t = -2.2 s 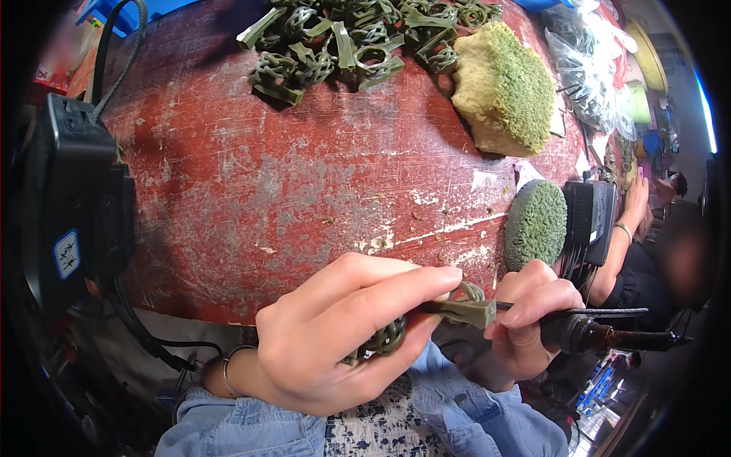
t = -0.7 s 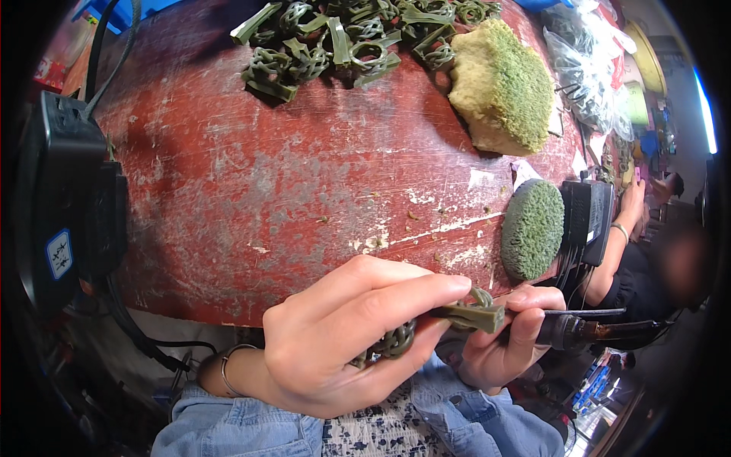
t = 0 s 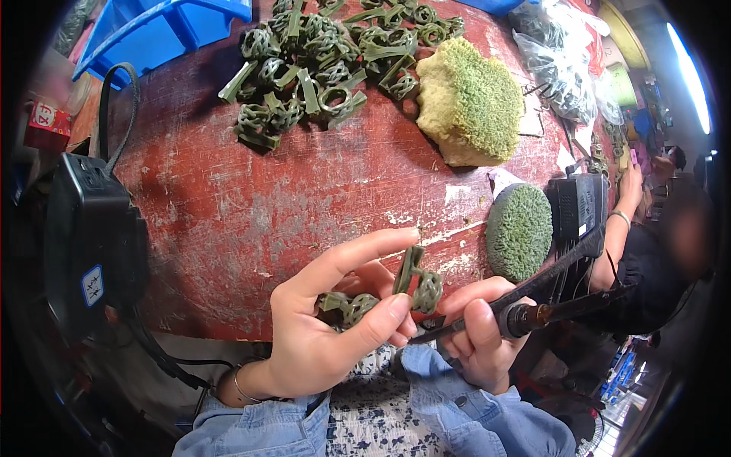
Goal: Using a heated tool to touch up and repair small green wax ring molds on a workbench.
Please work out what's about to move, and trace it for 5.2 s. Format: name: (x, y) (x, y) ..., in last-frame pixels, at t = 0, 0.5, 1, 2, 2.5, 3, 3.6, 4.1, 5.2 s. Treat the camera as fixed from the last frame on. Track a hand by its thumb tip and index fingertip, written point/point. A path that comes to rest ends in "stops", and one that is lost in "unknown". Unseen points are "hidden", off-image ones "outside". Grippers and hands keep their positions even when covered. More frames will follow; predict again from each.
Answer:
soldering iron: (535, 315) (520, 313) (486, 309) (426, 305) (429, 304) (425, 303) (448, 303) (386, 154) (523, 230)
flat metal file: (514, 292) (500, 283) (497, 299) (463, 320) (465, 320) (462, 320) (471, 317) (435, 224) (524, 297)
green wax ring mold: (419, 283) (431, 293) (375, 266) (351, 260) (353, 258) (351, 259) (352, 260) (280, 269) hidden
bunch of green wax ring molds: (346, 310) (354, 318) (312, 314) (302, 315) (301, 316) (301, 316) (290, 306) (259, 321) (345, 296)
left hand: (404, 301)/(399, 234) (409, 311)/(406, 279) (357, 286)/(357, 261) (333, 281)/(334, 255) (335, 280)/(336, 253) (333, 281)/(334, 255) (335, 284)/(322, 253) (257, 272)/(290, 230) (386, 319)/(417, 256)
right hand: (469, 308)/(455, 289) (445, 316)/(443, 296) (451, 308)/(488, 282) (408, 336)/(442, 301) (409, 334)/(443, 299) (408, 332)/(441, 300) (433, 331)/(439, 300) (378, 196)/(386, 143) (488, 306)/(456, 291)

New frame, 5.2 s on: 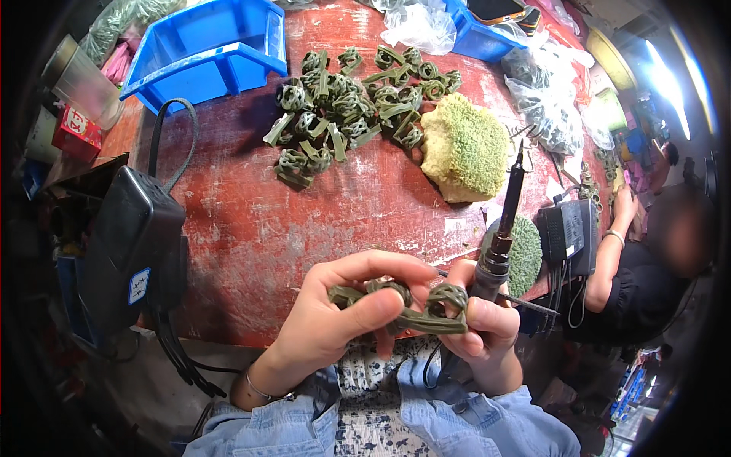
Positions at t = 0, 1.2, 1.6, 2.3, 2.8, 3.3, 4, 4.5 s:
soldering iron: (500, 246) (517, 259) (553, 291) (529, 261) (530, 257) (524, 276) (506, 276) (505, 301)
flat metal file: (505, 297) (497, 283) (506, 292) (502, 281) (509, 263) (493, 278) (479, 275) (487, 282)
green wax ring mold: (443, 308) (414, 279) (424, 293) (436, 314) (436, 307) (447, 327) (425, 309) (422, 297)
bunch of green wax ring molds: (368, 297) (361, 300) (370, 314) (382, 325) (379, 317) (391, 329) (374, 309) (367, 308)
left hand: (399, 310)/(421, 269) (412, 300)/(403, 257) (422, 317)/(412, 277) (427, 330)/(431, 289) (430, 331)/(427, 281) (434, 345)/(443, 300) (416, 312)/(428, 279) (414, 312)/(403, 280)
right hand: (476, 304)/(452, 295) (484, 285)/(463, 264) (505, 288)/(486, 282) (482, 277)/(466, 286) (498, 261)/(480, 277) (470, 278)/(457, 273) (453, 307)/(441, 290) (439, 320)/(435, 301)

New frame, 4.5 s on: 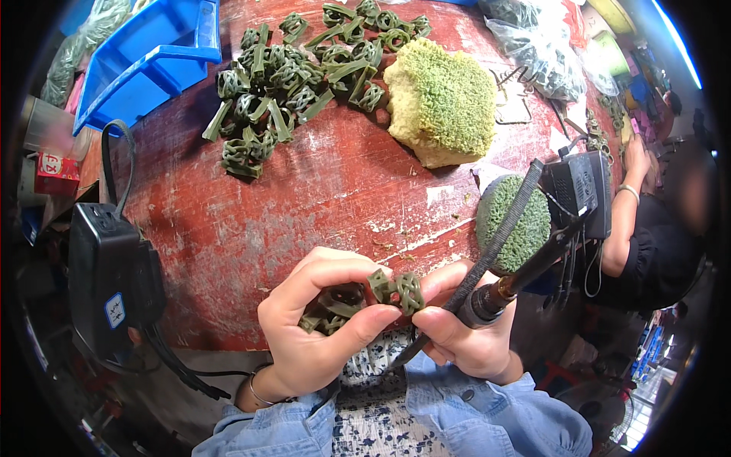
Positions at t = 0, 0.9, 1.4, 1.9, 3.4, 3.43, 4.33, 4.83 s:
soldering iron: (503, 291) (543, 288) (483, 289) (431, 308) (430, 308) (430, 307) (421, 310) (421, 311)
flat metal file: (480, 268) (520, 274) (501, 297) (470, 302) (467, 308) (467, 308) (462, 314) (463, 314)
green wax ring mold: (399, 291) (392, 292) (376, 282) (345, 272) stops
bunch of green wax ring molds: (332, 310) (320, 335) (314, 330) (297, 330) stops
left hand: (390, 310)/(374, 272) (371, 307)/(368, 286) (361, 302)/(355, 282) (336, 297)/(324, 278) stops
right hand: (420, 318)/(416, 294) (482, 284)/(475, 268) (439, 298)/(471, 270) (402, 334)/(440, 302) stops

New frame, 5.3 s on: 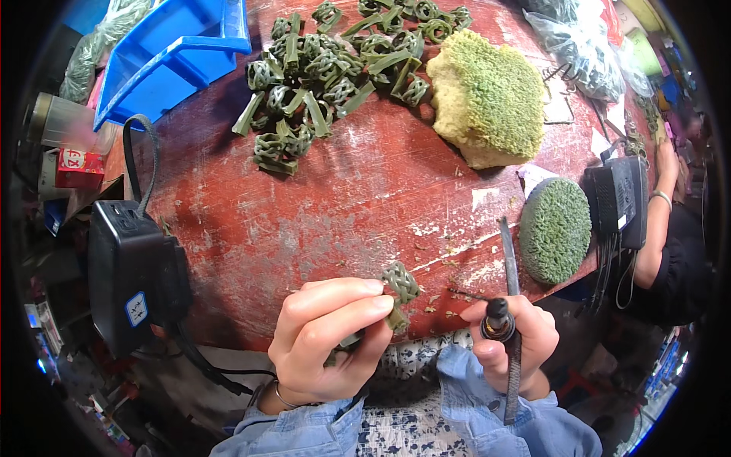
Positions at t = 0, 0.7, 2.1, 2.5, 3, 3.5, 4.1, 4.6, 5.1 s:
soldering iron: (497, 318) (533, 318) (511, 318) (486, 306) (463, 322) (457, 319) (469, 323) (457, 319) (463, 322)
flat metal file: (515, 320) (522, 339) (509, 328) (501, 323) (508, 331) stops
green wax ring mold: (399, 288) (442, 321) (442, 305) (422, 289) (389, 276) stops
bunch of green wax ring molds: (346, 343) (346, 339) (371, 340) (362, 336) (337, 329) stops
left hand: (386, 311)/(381, 299) (398, 328)/(381, 298) (412, 324)/(410, 303) (399, 308)/(402, 290) (373, 296)/(368, 278) (371, 300)/(371, 278) (372, 298)/(364, 285) stops
right hand: (449, 350)/(472, 311) (450, 345)/(466, 318) (440, 332)/(456, 296) (436, 329)/(456, 280) (438, 347)/(475, 315) (435, 343)/(474, 314) stops

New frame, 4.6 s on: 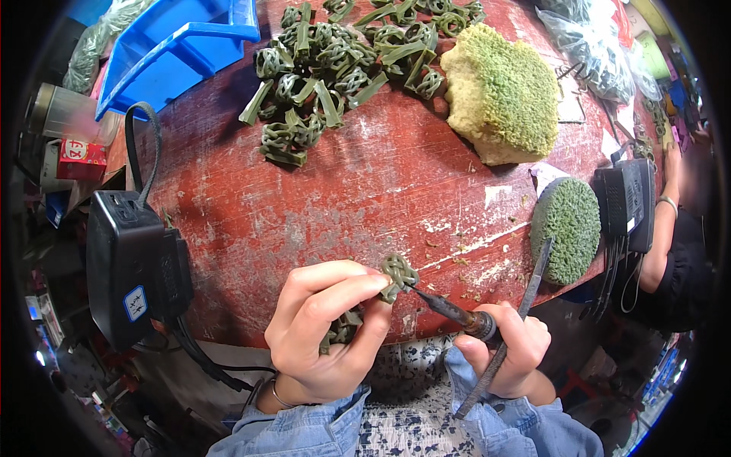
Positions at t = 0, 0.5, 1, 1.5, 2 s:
soldering iron: (466, 319) (472, 322) (546, 212) (542, 237) (478, 318)
flat metal file: (514, 329) (517, 329) (573, 274) (567, 299) (519, 332)
yellow-green sponge: (500, 95) (500, 95) (500, 95) (503, 117) (501, 109)
right hand: (442, 342)/(481, 313) (445, 345)/(479, 313) (536, 244)/(562, 240) (535, 267)/(557, 254) (454, 342)/(489, 312)

